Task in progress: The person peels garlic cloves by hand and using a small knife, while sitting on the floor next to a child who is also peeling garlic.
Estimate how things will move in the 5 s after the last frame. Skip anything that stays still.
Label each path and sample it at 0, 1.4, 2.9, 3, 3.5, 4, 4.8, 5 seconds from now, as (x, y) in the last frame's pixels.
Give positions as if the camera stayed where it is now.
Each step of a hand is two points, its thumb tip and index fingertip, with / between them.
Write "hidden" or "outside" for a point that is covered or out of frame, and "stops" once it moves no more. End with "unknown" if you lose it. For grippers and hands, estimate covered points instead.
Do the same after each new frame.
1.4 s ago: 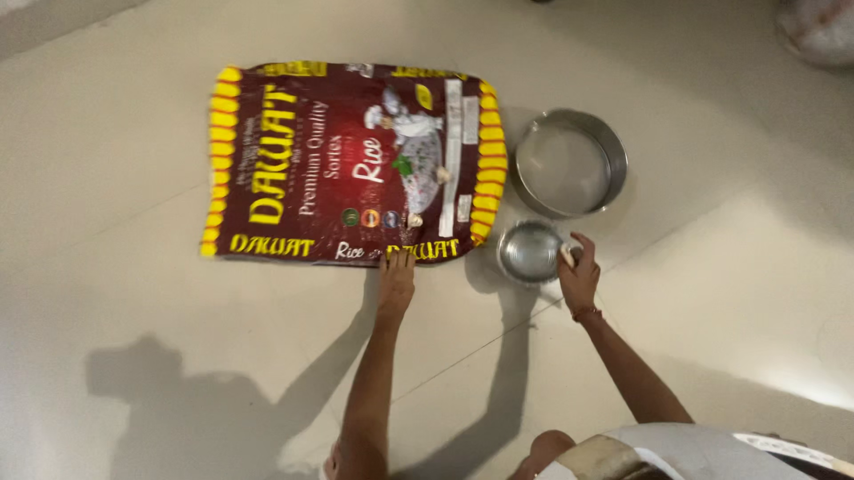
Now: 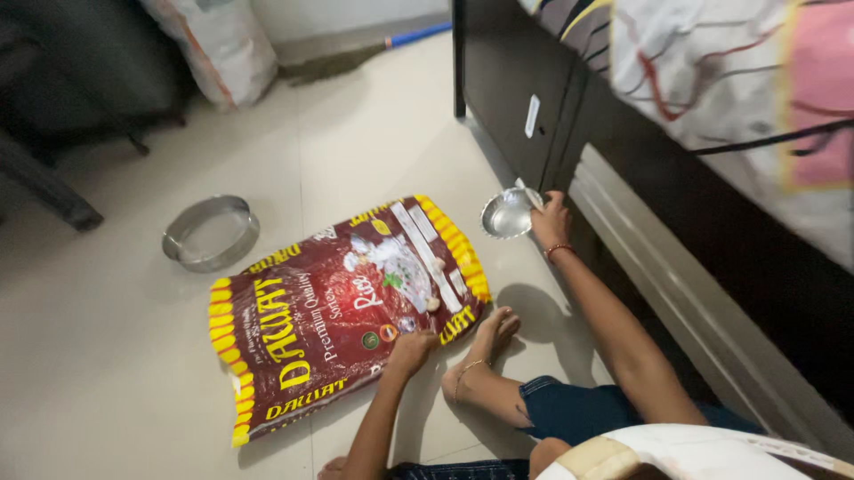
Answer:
maroon and yellow rice sack: (347, 315) (359, 230) (354, 226) (360, 225) (385, 224) (375, 221) (374, 220) (371, 212)
small steel bowl: (510, 213) (301, 309) (298, 331) stops
small knife with cream handle: (531, 196) (362, 305) (282, 422) stops
left hand: (435, 341)/(442, 339) (284, 338)/(280, 332) (431, 302)/(424, 293) (445, 306)/(438, 302) (458, 332)/(443, 313) (455, 350)/(437, 329) (411, 314)/(402, 290) (410, 312)/(401, 286)
right hand: (532, 206)/(547, 187) (320, 302)/(325, 267) (474, 469)/(474, 437) (519, 431)/(509, 400) (489, 279)/(495, 262) (504, 281)/(501, 266) (425, 288)/(436, 266) (427, 283)/(438, 262)

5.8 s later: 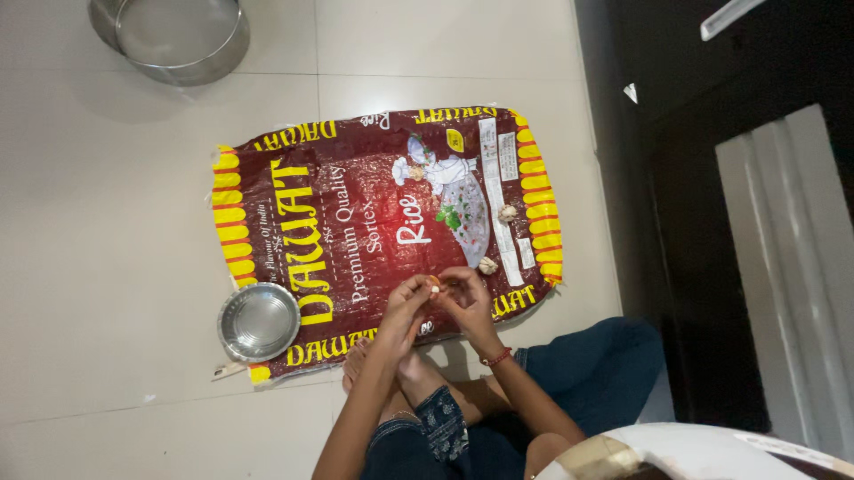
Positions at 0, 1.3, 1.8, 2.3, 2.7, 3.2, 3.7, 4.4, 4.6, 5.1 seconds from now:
small garlic clove: (435, 288) (443, 290) (441, 297) (440, 297) (447, 295) (451, 295) (455, 292) (446, 292) stops
left hand: (430, 286)/(433, 287) (436, 295)/(433, 288) (445, 304)/(434, 299) (441, 303)/(431, 297) (445, 303)/(436, 299) (447, 301)/(442, 298) (445, 301)/(441, 297) (443, 295)/(436, 288) (440, 295)/(435, 287) (446, 301)/(435, 292)
right hand: (436, 297)/(447, 267) (449, 297)/(455, 292) (448, 299)/(452, 298) (444, 300)/(450, 298) (450, 299)/(453, 285) (457, 300)/(460, 275) (463, 292)/(457, 270) (451, 296)/(454, 289) stops

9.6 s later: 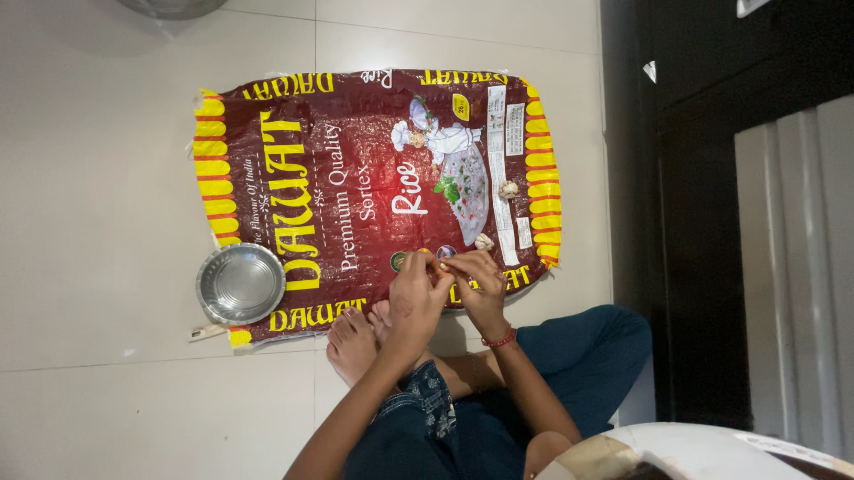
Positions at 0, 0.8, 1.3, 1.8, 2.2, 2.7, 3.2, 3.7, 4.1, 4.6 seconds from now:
small garlic clove: (442, 265) (458, 257) (454, 260) (450, 263) (453, 263) (454, 265) (470, 254) stops
left hand: (446, 272)/(435, 264) (442, 266)/(433, 261) (450, 265)/(444, 255) (450, 269)/(441, 259) (452, 270)/(442, 260) (452, 270)/(441, 265) (449, 266)/(441, 263) (455, 259)/(452, 257) stops
right hand: (451, 269)/(447, 258) (461, 257)/(455, 252) (455, 261)/(457, 252) (457, 266)/(455, 256) (457, 264)/(456, 254) (456, 268)/(454, 259) (473, 259)/(467, 247) (467, 263)/(461, 251) (465, 262)/(462, 255) (472, 262)/(464, 257)

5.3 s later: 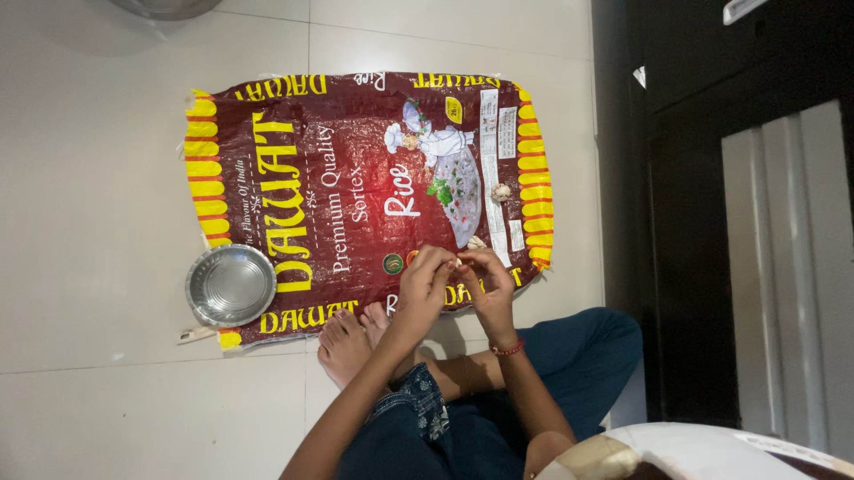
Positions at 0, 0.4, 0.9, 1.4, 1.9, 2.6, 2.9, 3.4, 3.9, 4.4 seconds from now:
left hand: (450, 262)/(451, 260) (454, 262)/(456, 262) (456, 264)/(458, 263) (458, 268)/(459, 269) (453, 264)/(452, 262) (429, 260)/(427, 254) (427, 240)/(453, 232) (419, 249)/(454, 229) (394, 263)/(407, 217) (408, 240)/(442, 223)
right hand: (462, 267)/(461, 259) (469, 265)/(463, 258) (475, 263)/(467, 258) (471, 264)/(464, 258) (466, 268)/(463, 262) (473, 266)/(479, 245) (456, 280)/(466, 256) (409, 281)/(418, 225) (408, 259)/(419, 205) (405, 237)/(414, 194)

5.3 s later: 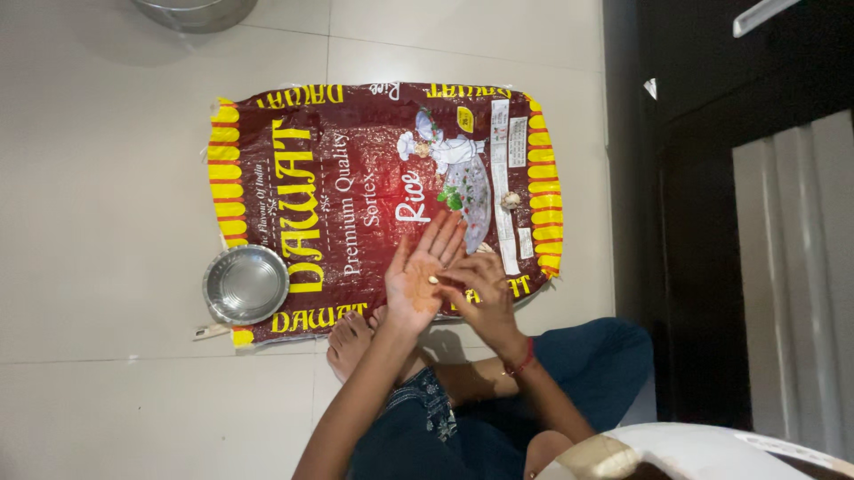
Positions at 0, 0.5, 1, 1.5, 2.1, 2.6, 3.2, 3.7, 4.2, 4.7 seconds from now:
small garlic clove: (434, 280) (453, 271) (458, 279) (457, 274) (457, 277) (456, 279) (454, 280) (459, 287) (462, 287) (459, 293)
left hand: (405, 233)/(445, 211) (440, 256)/(444, 247) (452, 282)/(452, 271) (454, 282)/(454, 265) (453, 284)/(447, 244) (454, 286)/(446, 246) (453, 294)/(444, 255) (454, 293)/(451, 257) stops
right hand: (444, 286)/(444, 276) (459, 277)/(463, 266) (464, 279)/(469, 270) (463, 283)/(467, 270) (466, 281)/(467, 270) (470, 272)/(470, 262) (464, 288)/(466, 274) (464, 290)/(469, 279) stops

